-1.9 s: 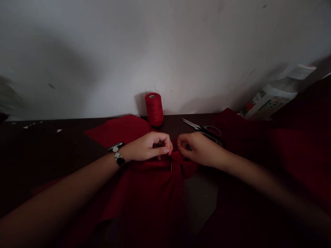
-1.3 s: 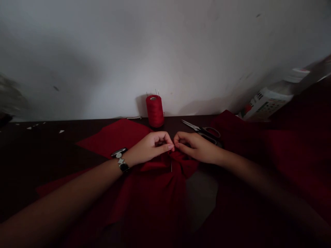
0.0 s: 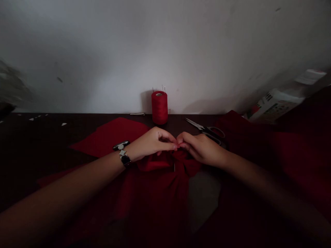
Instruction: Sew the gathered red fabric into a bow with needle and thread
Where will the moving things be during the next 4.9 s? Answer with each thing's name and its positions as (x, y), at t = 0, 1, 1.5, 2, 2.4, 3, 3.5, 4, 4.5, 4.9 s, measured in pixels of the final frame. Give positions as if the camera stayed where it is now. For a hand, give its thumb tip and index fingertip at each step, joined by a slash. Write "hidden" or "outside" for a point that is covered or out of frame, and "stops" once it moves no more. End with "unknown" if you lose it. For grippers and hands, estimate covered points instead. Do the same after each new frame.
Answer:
left hand: (179, 148)/(179, 150) (179, 149)/(179, 151) (179, 149)/(178, 152) (179, 147)/(179, 151) (179, 148)/(177, 151) (178, 149)/(176, 151) (178, 149)/(177, 151) (178, 150)/(177, 151) (171, 149)/(170, 141) (174, 149)/(171, 142)
right hand: (181, 145)/(180, 147) (182, 147)/(178, 147) (180, 146)/(179, 147) (180, 146)/(179, 144) (179, 148)/(179, 148) stops

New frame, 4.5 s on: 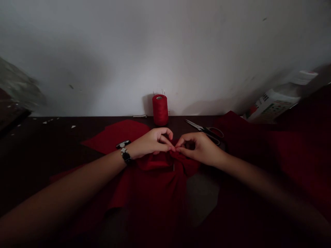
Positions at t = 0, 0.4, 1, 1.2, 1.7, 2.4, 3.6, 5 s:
left hand: (171, 149)/(170, 141) (174, 148)/(171, 142) (176, 150)/(177, 151) (177, 149)/(175, 151) (177, 149)/(174, 151) (171, 152)/(169, 154) (175, 148)/(169, 149) (177, 140)/(172, 137)
right hand: (176, 150)/(176, 152) (178, 149)/(178, 151) (178, 147)/(178, 150) (178, 147)/(177, 149) (180, 147)/(177, 147) (177, 148)/(177, 151) (177, 145)/(179, 148) (177, 143)/(179, 145)

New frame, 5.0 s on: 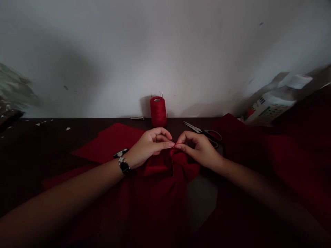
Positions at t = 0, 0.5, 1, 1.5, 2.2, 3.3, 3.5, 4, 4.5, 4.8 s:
black-handled scissors: (201, 132) (201, 132) (201, 132) (201, 132) (201, 132) (201, 132) (201, 133) (201, 124) (189, 148) (193, 153)
left hand: (175, 143)/(171, 140) (177, 146)/(171, 146) (179, 153)/(175, 151) (181, 152)/(186, 149) (177, 148)/(178, 147) (177, 145)/(166, 142) (175, 143)/(166, 141) (174, 144)/(169, 138) (172, 142)/(170, 135) (173, 144)/(167, 137)
right hand: (176, 146)/(178, 148) (172, 153)/(175, 153) (177, 145)/(179, 149) (180, 138)/(180, 141) (177, 151)/(181, 150) unknown

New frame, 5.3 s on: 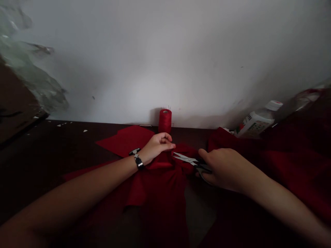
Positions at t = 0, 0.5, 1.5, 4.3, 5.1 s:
red fabric bow with metal clip: (173, 166) (172, 165) (171, 164) (176, 155) (184, 160)
left hand: (177, 146)/(171, 142) (174, 146)/(169, 142) (176, 146)/(168, 144) (167, 140)/(167, 137) (176, 161)/(175, 159)
right hand: (203, 169)/(204, 162) (203, 172)/(203, 163) (196, 175)/(200, 167) (199, 133)/(194, 134) (216, 134)/(220, 136)

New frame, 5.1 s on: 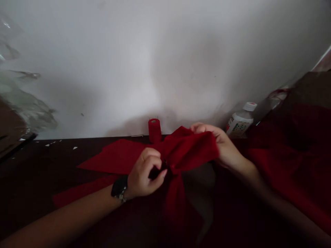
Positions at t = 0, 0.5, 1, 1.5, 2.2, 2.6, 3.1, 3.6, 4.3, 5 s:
red fabric bow with metal clip: (170, 169) (181, 187) (178, 169) (166, 199) (149, 193) (153, 187) (154, 184) (160, 186) (161, 187) (158, 177)
left hand: (165, 171)/(162, 169) (189, 211)/(190, 164) (172, 183)/(176, 166) (140, 230)/(160, 203) (157, 146)/(158, 152) (154, 140)/(146, 147) (157, 146)/(154, 130) (170, 175)/(173, 156) (172, 209)/(166, 197) (166, 193)/(162, 186)

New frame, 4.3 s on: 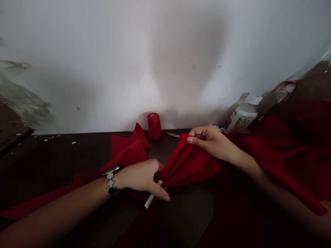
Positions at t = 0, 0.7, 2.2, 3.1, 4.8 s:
red fabric bow with metal clip: (160, 183) (156, 172) (150, 172) (154, 174) (154, 180)
left hand: (171, 204)/(164, 192) (165, 188)/(161, 180) (153, 188)/(152, 182) (169, 168)/(154, 174) unknown
right hand: (185, 139)/(189, 147) (196, 160)/(200, 160) (186, 154)/(184, 159) (180, 144)/(185, 150) (176, 140)/(174, 135)

